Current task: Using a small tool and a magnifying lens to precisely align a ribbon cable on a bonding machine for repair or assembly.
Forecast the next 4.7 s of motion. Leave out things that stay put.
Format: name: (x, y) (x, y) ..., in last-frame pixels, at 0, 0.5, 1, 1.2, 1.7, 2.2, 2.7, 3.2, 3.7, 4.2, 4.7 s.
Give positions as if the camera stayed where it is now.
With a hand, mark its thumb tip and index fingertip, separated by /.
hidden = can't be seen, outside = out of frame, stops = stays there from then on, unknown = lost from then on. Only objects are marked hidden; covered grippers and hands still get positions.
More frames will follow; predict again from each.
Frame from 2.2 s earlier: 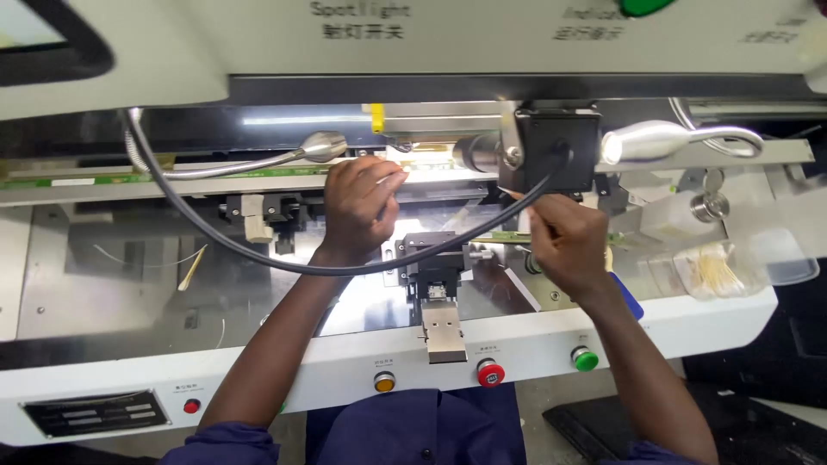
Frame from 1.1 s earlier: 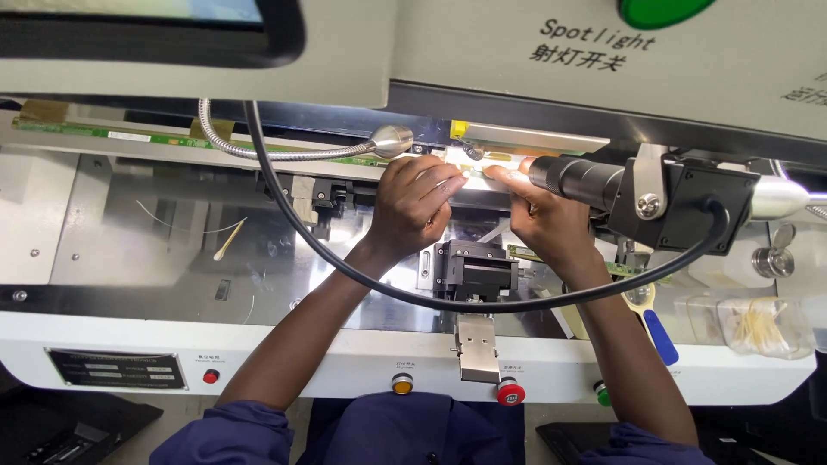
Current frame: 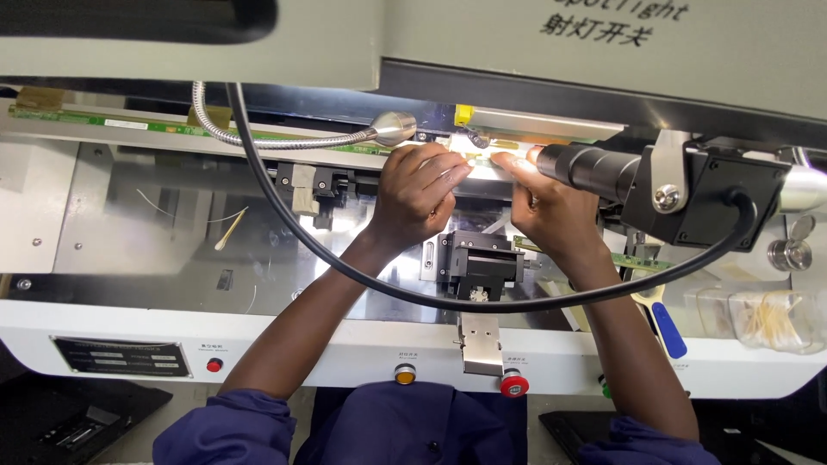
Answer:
small wooden cotton swab: (505, 174) (504, 178) (500, 177) (501, 176) (505, 174) (514, 173) (515, 175) (516, 174) (538, 176) (533, 176) hidden
right hand: (523, 175)/(496, 162) (507, 175)/(489, 173) (507, 176)/(490, 179) (506, 175)/(487, 177) (517, 175)/(500, 175) (523, 172)/(509, 174) (522, 175)/(508, 173) (521, 170)/(509, 167) (539, 177)/(540, 168) (539, 181)/(525, 165) (551, 181)/(560, 165)

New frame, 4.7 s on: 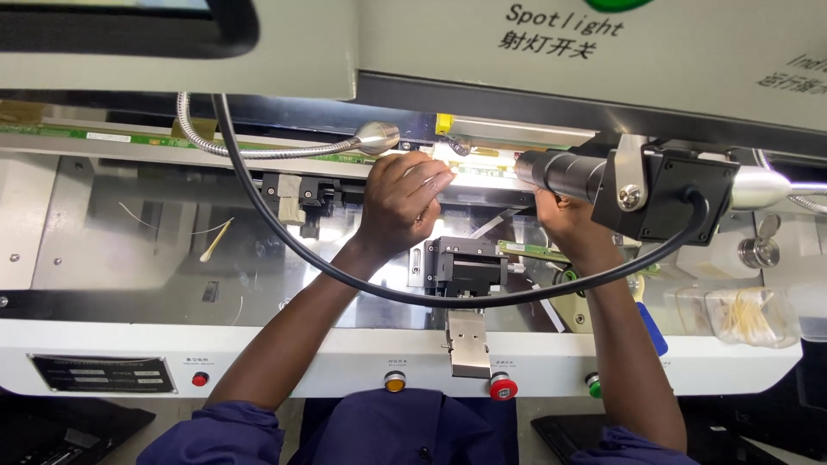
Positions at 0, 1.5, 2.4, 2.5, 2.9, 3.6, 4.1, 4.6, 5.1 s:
small wooden cotton swab: hidden (519, 181) (514, 181) (514, 180) (501, 185) (488, 185) (493, 183) stops
right hand: (532, 186)/(541, 171) (511, 171)/(522, 159) (497, 168)/(508, 161) (502, 173)/(505, 170) (499, 180)/(487, 183) (495, 176)/(480, 177) (503, 182)/(484, 183) (509, 183)/(492, 181) (504, 175)/(487, 175)

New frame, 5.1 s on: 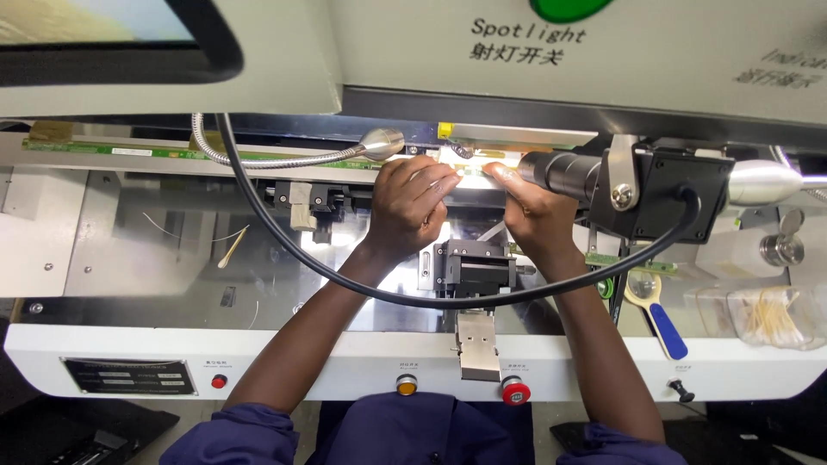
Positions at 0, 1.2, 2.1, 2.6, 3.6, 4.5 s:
small wooden cotton swab: (503, 187) (493, 191) (492, 188) (497, 184) (519, 185) (523, 187)
right hand: (508, 179)/(492, 179) (497, 183)/(478, 184) (498, 184)/(478, 183) (504, 185)/(490, 183) (527, 196)/(519, 185) (511, 207)/(503, 176)

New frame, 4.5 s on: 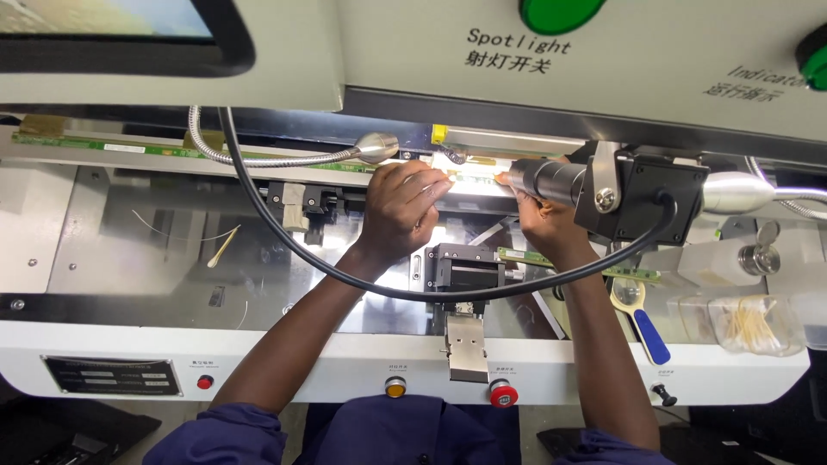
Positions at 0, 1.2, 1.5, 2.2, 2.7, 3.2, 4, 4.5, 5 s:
small wooden cotton swab: (514, 191) (496, 189) (491, 188) (654, 229) (783, 260) (788, 261) (508, 188) stops
right hand: (503, 211)/(495, 180) (488, 183)/(479, 182) (495, 189)/(475, 184) (576, 210)/(568, 221) (800, 271)/(783, 255) (798, 280)/(787, 261) (514, 189)/(509, 192) (514, 190)/(504, 189) (514, 189)/(503, 182)

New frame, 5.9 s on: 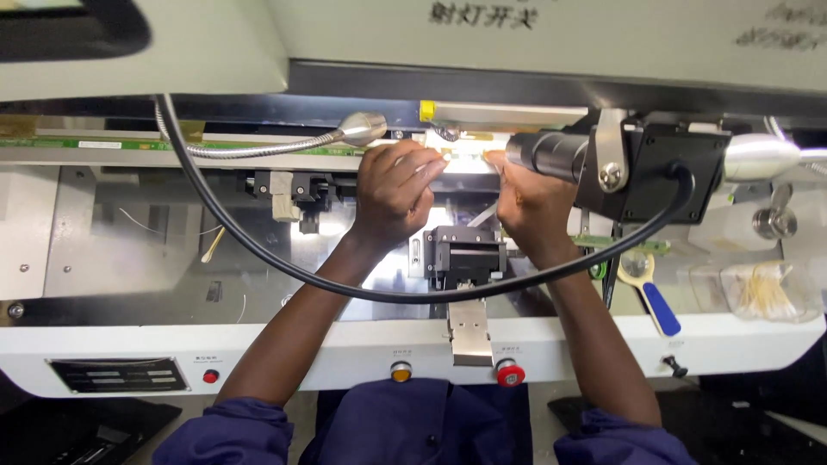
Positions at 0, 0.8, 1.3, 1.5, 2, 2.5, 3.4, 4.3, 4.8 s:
small wooden cotton swab: (495, 168) (494, 168) (491, 168) (494, 168) (487, 166) (483, 163) (469, 163) (502, 160) (506, 168)
right hand: (502, 166)/(492, 173) (496, 170)/(486, 163) (499, 168)/(484, 167) (500, 169)/(487, 166) (499, 164)/(481, 165) (499, 168)/(477, 169) (485, 169)/(462, 170) (518, 170)/(519, 173) (516, 181)/(513, 186)

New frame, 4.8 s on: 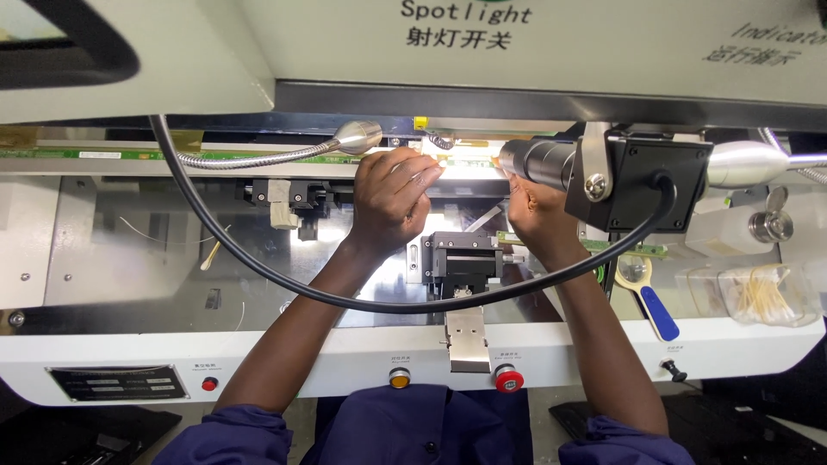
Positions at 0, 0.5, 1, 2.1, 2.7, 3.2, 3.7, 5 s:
small wooden cotton swab: (503, 174) (499, 173) (495, 171) (484, 175) (478, 174) (472, 175) (471, 174) (480, 172)
right hand: (513, 187)/(510, 193) (509, 179)/(497, 176) (506, 175)/(493, 172) (491, 170)/(480, 170) (485, 170)/(472, 173) (478, 174)/(464, 176) (481, 176)/(466, 180) (491, 171)/(478, 173)

